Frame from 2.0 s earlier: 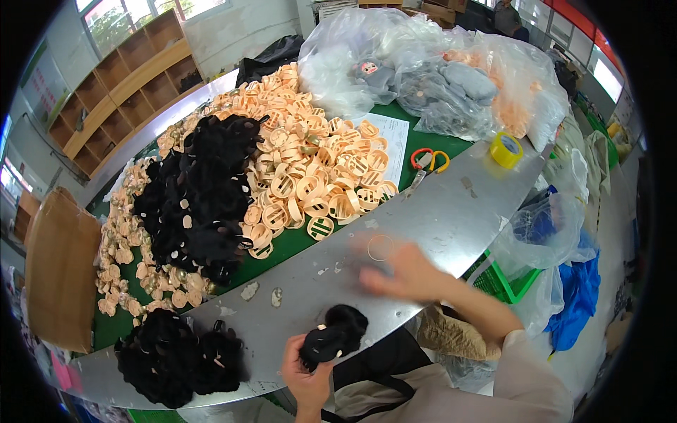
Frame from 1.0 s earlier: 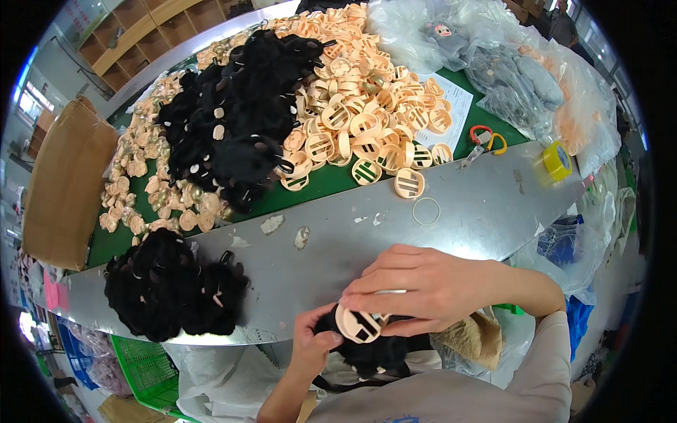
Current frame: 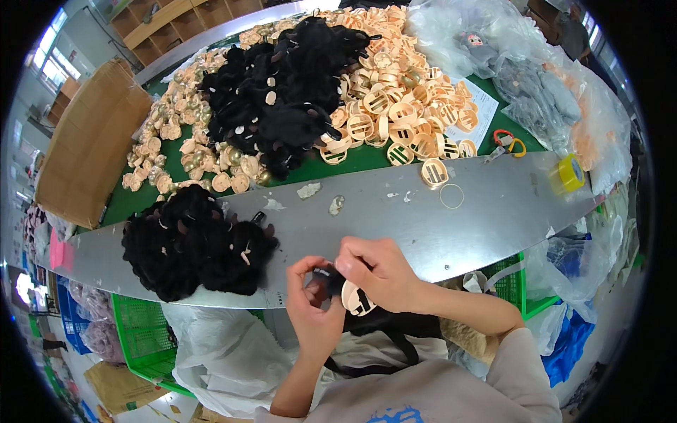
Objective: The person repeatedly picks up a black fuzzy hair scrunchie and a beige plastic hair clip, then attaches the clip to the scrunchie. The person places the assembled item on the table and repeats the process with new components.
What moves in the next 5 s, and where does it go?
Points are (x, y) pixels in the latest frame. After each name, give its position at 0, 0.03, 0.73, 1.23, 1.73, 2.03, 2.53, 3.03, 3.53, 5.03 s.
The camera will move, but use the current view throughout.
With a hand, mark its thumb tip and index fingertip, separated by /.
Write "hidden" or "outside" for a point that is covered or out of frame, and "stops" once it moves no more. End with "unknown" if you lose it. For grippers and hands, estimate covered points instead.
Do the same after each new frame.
black plush toy cover: (336, 286) (335, 283) (330, 261) (345, 265) (319, 276) (302, 280) (251, 336) (229, 375) (226, 358) (146, 243)
beige slotted plastic cap: (359, 297) (356, 296) (349, 270) (337, 273) (325, 276) hidden hidden hidden hidden hidden
left hand: (346, 286)/(326, 270) (339, 284)/(323, 270) (333, 277)/(323, 279) (358, 276)/(350, 278) (314, 278)/(308, 284) (298, 288)/(292, 291) (267, 327)/(244, 307) (245, 364)/(216, 346) (241, 355)/(230, 336) (166, 246)/(133, 228)
right hand: (339, 260)/(355, 274) (339, 271)/(355, 274) (340, 272)/(360, 265) (357, 248)/(349, 247) (327, 277)/(328, 248) (314, 277)/(310, 255) (268, 323)/(259, 305) (260, 361)/(230, 344) (280, 334)/(269, 300) (386, 242)/(379, 228)

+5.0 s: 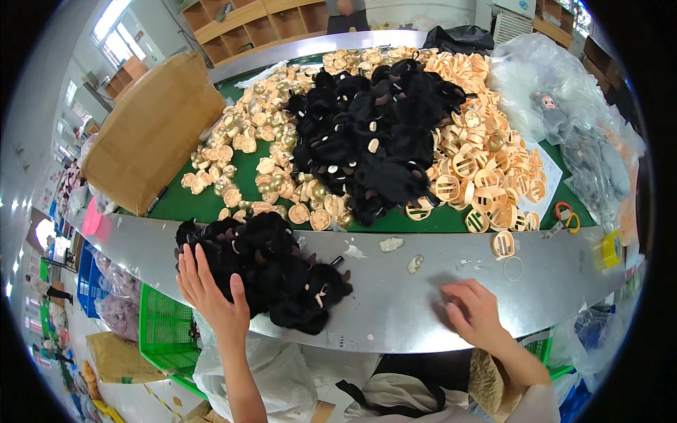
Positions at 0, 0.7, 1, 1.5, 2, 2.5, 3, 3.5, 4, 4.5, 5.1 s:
gold and beige doll face piece: hidden (348, 226) (402, 250) (439, 308) (484, 311) (501, 331) (462, 327) (458, 343) (459, 361) (449, 357) (444, 359)
gold and beige doll face piece: hidden hidden (386, 234) (411, 300) hidden hidden hidden hidden hidden hidden hidden
black plush toy cover: (391, 180) (391, 180) (391, 180) (391, 180) (404, 197) (426, 228) (435, 340) (422, 348) (408, 346) (412, 354) (414, 353)
left hand: (237, 272)/(201, 246) (230, 291)/(196, 265) (266, 301)/(242, 275) (410, 311)/(415, 280) (383, 225)/(391, 195) (409, 245)/(410, 226) (409, 343)/(412, 317) (409, 361)/(402, 332) (407, 355)/(396, 325) (406, 353)/(402, 332) (403, 355)/(395, 351)
right hand: (450, 304)/(448, 290) (350, 222)/(353, 213) (402, 242)/(398, 242) (441, 301)/(434, 295) (485, 306)/(481, 291) (497, 322)/(495, 315) (446, 334)/(446, 323) (440, 345)/(440, 337) (467, 347)/(448, 338) (437, 356)/(430, 346) (429, 360)/(432, 345)

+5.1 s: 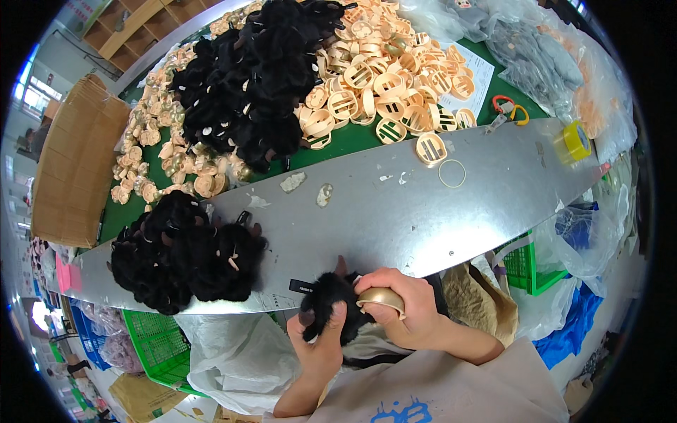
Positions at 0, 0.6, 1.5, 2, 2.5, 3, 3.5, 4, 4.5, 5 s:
gold and beige doll face piece: (381, 302) (309, 309) (306, 306) (317, 305) (334, 306) (364, 284) (366, 281) (371, 311) (370, 321) hidden
black plush toy cover: (332, 304) (284, 317) (303, 337) (324, 333) (300, 305) (334, 301) (339, 292) (345, 301) (347, 309) (361, 326)
left hand: (335, 305)/(327, 301) (296, 303)/(312, 297) (316, 325)/(328, 321) (338, 321)/(343, 312) (321, 309)/(316, 291) (338, 298)/(337, 285) (349, 299)/(336, 291) (356, 315)/(342, 297) (355, 321)/(346, 299) (355, 326)/(345, 312)
right hand: (361, 307)/(361, 287) (309, 333)/(298, 284) (297, 329)/(308, 292) (309, 328)/(310, 291) (333, 312)/(330, 282) (358, 294)/(361, 262) (347, 291)/(362, 263) (383, 318)/(353, 282) (384, 334)/(350, 297) (370, 346)/(369, 321)

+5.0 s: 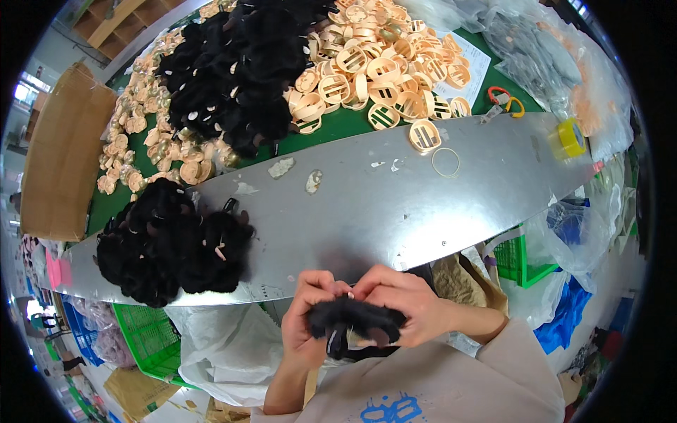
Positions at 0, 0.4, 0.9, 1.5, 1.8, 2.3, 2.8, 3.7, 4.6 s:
black plush toy cover: (354, 318) (360, 355) (351, 326) (328, 327) (353, 321) (348, 327) (342, 326) (348, 290) (338, 290)
left hand: (348, 317)/(337, 303) (350, 347)/(343, 340) (374, 334)/(335, 323) (339, 318)/(319, 305) (343, 328)/(346, 321) (334, 327)/(338, 315) (329, 330)/(338, 325) (343, 315)/(322, 266) (332, 308)/(321, 282)
right hand: (364, 338)/(362, 312) (377, 359)/(376, 352) (359, 337)/(367, 325) (353, 337)/(352, 333) (367, 315)/(352, 303) (353, 318)/(349, 296) (360, 330)/(334, 305) (353, 312)/(345, 256) (426, 162)/(429, 148)

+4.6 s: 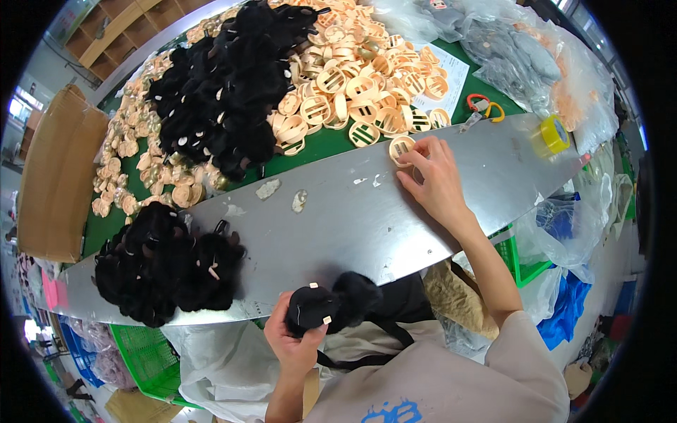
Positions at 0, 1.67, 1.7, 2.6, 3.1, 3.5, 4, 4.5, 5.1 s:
beige slotted plastic cap: (403, 151) (338, 311) (338, 312) (338, 325) (329, 314) (323, 343) (338, 352) (339, 294) (335, 296)
black plush toy cover: (328, 304) (320, 312) (320, 312) (326, 332) (352, 307) (325, 333) (330, 319) (334, 305) (323, 299)
left hand: (324, 321)/(311, 297) (339, 326)/(326, 301) (340, 326)/(327, 300) (344, 346)/(334, 308) (324, 328)/(319, 295) (277, 315)/(315, 328) (293, 315)/(326, 341) (299, 315)/(295, 296) (328, 317)/(322, 323)
right hand: (407, 175)/(409, 161) (355, 314)/(344, 291) (355, 314)/(345, 292) (345, 319)/(339, 303) (340, 330)/(334, 291) (324, 347)/(329, 327) (331, 354)/(347, 344) (340, 291)/(348, 285) (343, 292)/(342, 296)

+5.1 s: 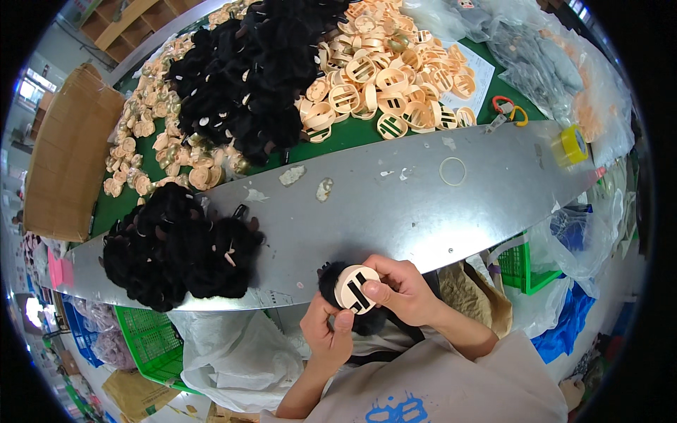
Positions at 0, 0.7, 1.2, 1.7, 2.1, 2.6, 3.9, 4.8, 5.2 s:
beige slotted plastic cap: (358, 289) (361, 295) (362, 295) (360, 301) (371, 287) (355, 272) hidden hidden hidden
black plush toy cover: (344, 292) (344, 291) (344, 295) (346, 284) (350, 280) (351, 273) (309, 273) (147, 257) (144, 251)
left hand: (348, 310)/(340, 316) (343, 302)/(344, 283) (345, 303)/(340, 272) (342, 287)/(336, 277) (345, 295)/(344, 293) (346, 279)/(335, 283) (291, 292)/(279, 293) (163, 257)/(141, 238) (218, 176)/(206, 160)
right hand: (366, 286)/(363, 289) (370, 298)/(365, 291) (365, 301)/(363, 286) (347, 313)/(369, 296) (363, 287)/(398, 287) (358, 272)/(377, 270) (334, 272)/(329, 243) (414, 240)/(413, 231) (410, 239)/(409, 235)

